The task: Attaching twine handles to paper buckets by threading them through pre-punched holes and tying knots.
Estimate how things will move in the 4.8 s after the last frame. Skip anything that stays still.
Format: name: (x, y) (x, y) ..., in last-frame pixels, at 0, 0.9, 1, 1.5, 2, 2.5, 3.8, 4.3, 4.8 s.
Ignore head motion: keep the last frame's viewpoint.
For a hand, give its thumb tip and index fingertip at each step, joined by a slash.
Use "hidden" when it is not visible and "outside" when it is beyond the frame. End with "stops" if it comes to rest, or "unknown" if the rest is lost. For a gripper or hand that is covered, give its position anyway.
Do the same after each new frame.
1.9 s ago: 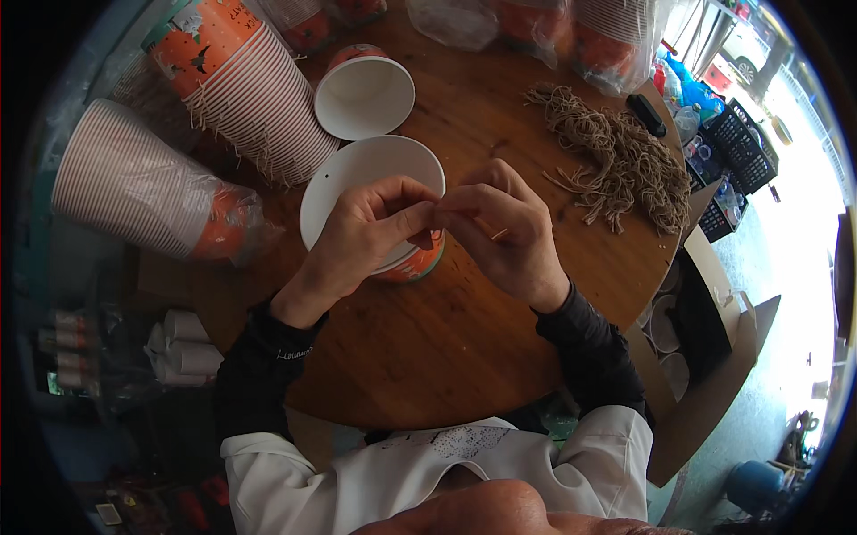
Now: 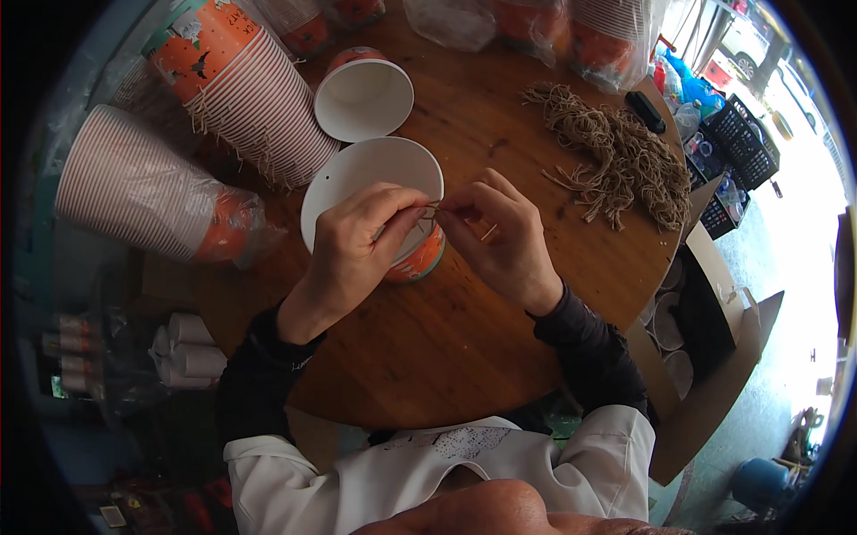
orange paper bucket: (372, 201) (372, 201) (372, 201) (372, 201) (372, 201) (372, 201) (430, 206) (415, 222) (412, 224)
piece of twine: (434, 211) (438, 218) (441, 208) (437, 207) (450, 206) (473, 203) (516, 187) (457, 224) (459, 188)
left hand: (417, 207)/(420, 196) (420, 197)/(434, 203) (421, 202)/(434, 204) (419, 208)/(423, 203) (424, 219)/(424, 208) (443, 224)/(438, 207) (453, 251)/(447, 260) (334, 255)/(341, 250) (327, 229)/(334, 225)
right hand: (448, 220)/(447, 208) (446, 212)/(447, 196) (453, 206)/(453, 195) (464, 191)/(462, 193) (484, 179)/(484, 184) (507, 155)/(510, 141) (602, 63)/(599, 38) (579, 188)/(580, 178) (593, 154)/(580, 150)

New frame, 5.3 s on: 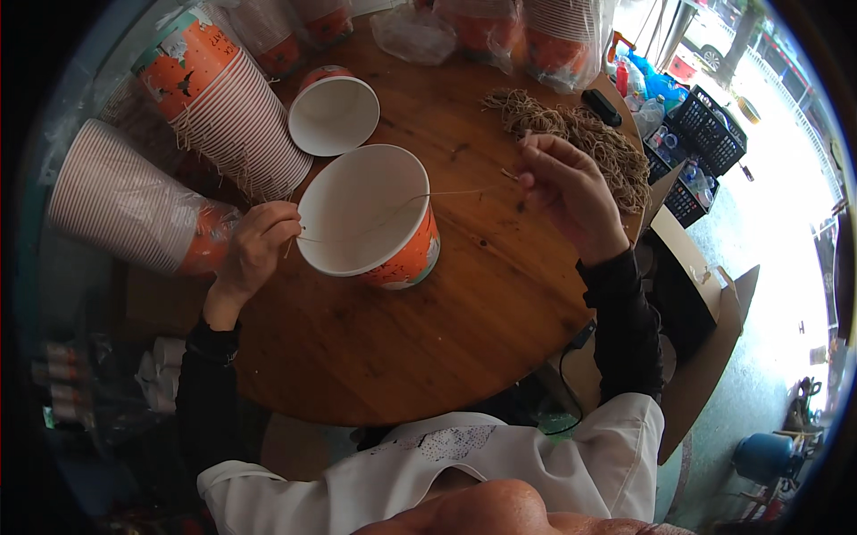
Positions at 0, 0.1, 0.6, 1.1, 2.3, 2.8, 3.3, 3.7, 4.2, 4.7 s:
orange paper bucket: (370, 217) (368, 214) (362, 219) (368, 215) (380, 222) (377, 231) (401, 198) (419, 181) stops
piece of twine: (408, 202) (407, 221) (411, 214) (413, 229) (419, 252) (431, 215) (419, 229) (414, 147) (401, 129) (402, 190)
left hand: (292, 229)/(295, 228) (289, 223)/(294, 222) (401, 208)/(392, 186) (408, 247)/(414, 212) (428, 223)/(435, 221) (427, 217)/(426, 219) (412, 212)/(413, 203) (407, 186)/(408, 179) (410, 180)/(418, 167) (397, 198)/(385, 185)
right hand: (537, 144)/(525, 145) (509, 162)/(501, 167) (473, 193)/(466, 189) (463, 199)/(454, 207) (441, 225)/(445, 221) (465, 204)/(462, 191) (446, 240)/(439, 234) (435, 201)/(435, 185) (396, 199)/(393, 191) (394, 184)/(392, 187)

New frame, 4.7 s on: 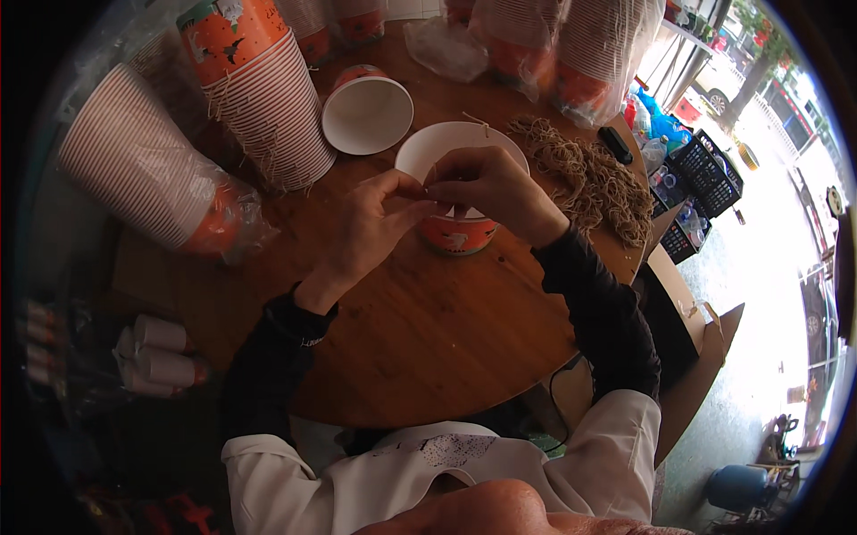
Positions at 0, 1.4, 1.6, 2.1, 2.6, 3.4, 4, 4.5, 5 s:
piece of twine: (442, 198) (447, 195) (447, 194) (453, 199) (471, 173) (449, 198) (449, 196) (452, 168) (444, 195)
left hand: (437, 204)/(425, 190) (438, 201)/(445, 195) (435, 198)/(442, 192) (442, 202)/(446, 195) (439, 196)/(441, 191) (435, 196)/(439, 193) (439, 197)/(444, 199) (437, 200)/(447, 209) (438, 202)/(451, 206)
right hand: (436, 191)/(431, 193) (466, 190)/(463, 176) (460, 209)/(459, 196) (458, 189)/(457, 182) (452, 211)/(452, 208) (463, 208)/(461, 203) (463, 216)/(458, 198) (460, 193)/(446, 175) (460, 191)/(452, 185)

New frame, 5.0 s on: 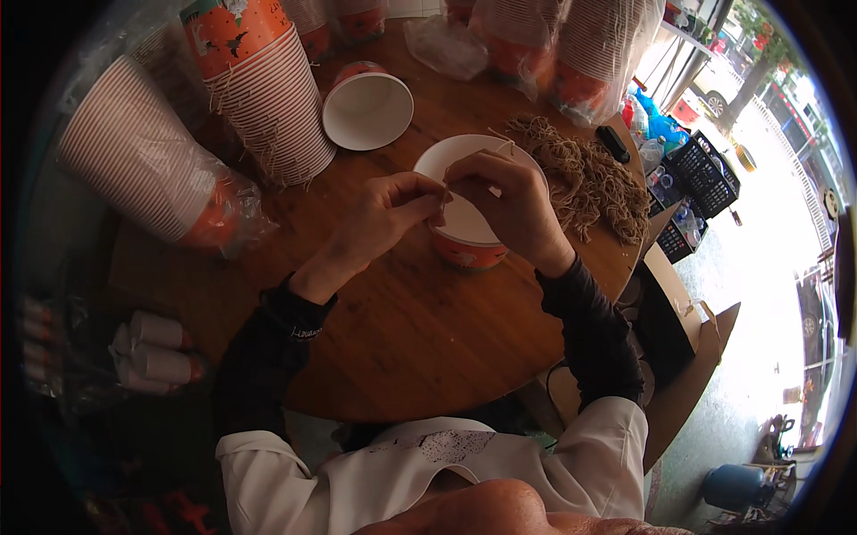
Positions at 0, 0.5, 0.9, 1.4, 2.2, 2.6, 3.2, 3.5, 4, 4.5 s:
piece of twine: (446, 189) (451, 184) (447, 182) (458, 181) (477, 164) (480, 159) (471, 212) (468, 212) (467, 202) (481, 198)
left hand: (441, 196)/(452, 200) (441, 197)/(455, 199) (449, 202)/(461, 203) (453, 208)/(467, 201) (457, 216)/(477, 210) (460, 203)/(472, 195) (464, 212)/(471, 197) (464, 209)/(466, 203) (453, 187)/(461, 184) (469, 205)/(474, 197)
right hand: (463, 185)/(454, 178) (469, 174)/(464, 168) (463, 171)/(460, 163) (473, 172)/(470, 167) (485, 202)/(469, 168) (480, 201)/(475, 171) (482, 206)/(480, 201) (479, 210)/(479, 206) (484, 218)/(487, 211) (488, 208)/(487, 206)

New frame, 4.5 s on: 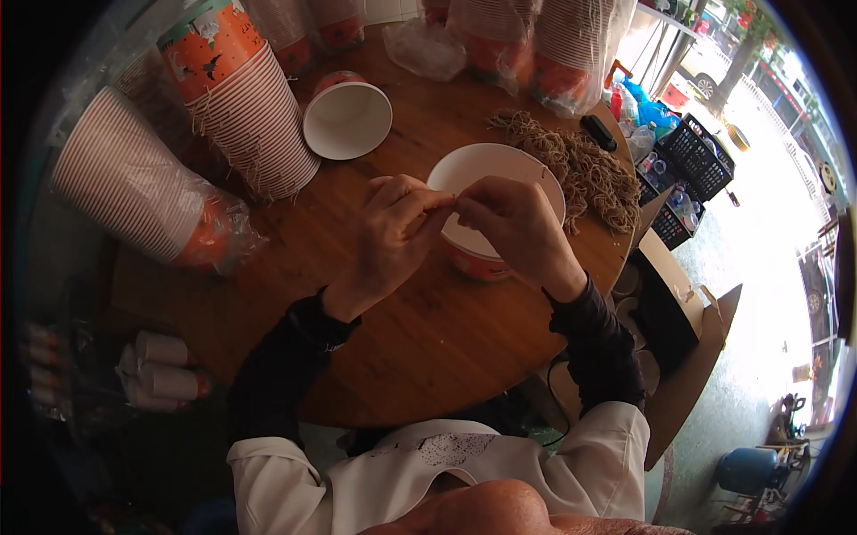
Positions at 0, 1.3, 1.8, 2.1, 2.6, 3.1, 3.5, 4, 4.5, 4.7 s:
piece of twine: (457, 198) (440, 189) (452, 190) (452, 197) (455, 209) (459, 211) (466, 209) (474, 207) (483, 202) (483, 206)
left hand: (445, 206)/(449, 198) (439, 190)/(432, 177) (445, 190)/(435, 172) (446, 192)/(437, 178) (448, 205)/(447, 194) (454, 214)/(457, 210) (455, 213)/(455, 209) (458, 217)/(458, 214) (480, 209)/(479, 210) (477, 209)/(473, 218)
right hand: (464, 207)/(465, 206) (457, 196)/(454, 183) (473, 177)/(465, 170) (461, 198)/(455, 179) (474, 205)/(473, 203) (475, 209)/(474, 206) (486, 204)/(486, 198) (501, 193)/(503, 186) (498, 196)/(502, 190) (498, 198)/(503, 195)

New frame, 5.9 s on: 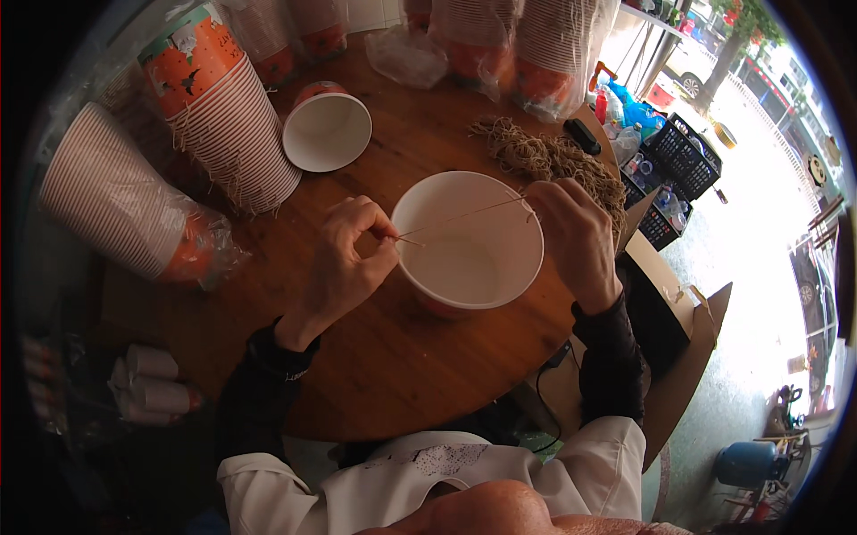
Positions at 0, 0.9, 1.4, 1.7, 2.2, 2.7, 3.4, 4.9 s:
orange paper bucket: (467, 243) (411, 200) (354, 191) (357, 187) (343, 176) (336, 176) (337, 83) (191, 61)
piece of twine: (459, 218) (493, 200) (397, 163) (404, 170) (397, 168) (385, 193) hidden hidden
left hand: (391, 241)/(386, 238) (392, 246)/(388, 239) (361, 229)/(369, 223) (356, 235)/(365, 226) (358, 231)/(373, 215) (370, 239)/(377, 224) (258, 115)/(248, 109) (259, 111)/(249, 83)
right hand: (538, 208)/(531, 194) (516, 202)/(514, 202) (461, 166)/(458, 156) (425, 158)/(416, 146) (432, 182)/(424, 164) (422, 195)/(411, 173) (446, 182)/(439, 167) (415, 178)/(411, 167)

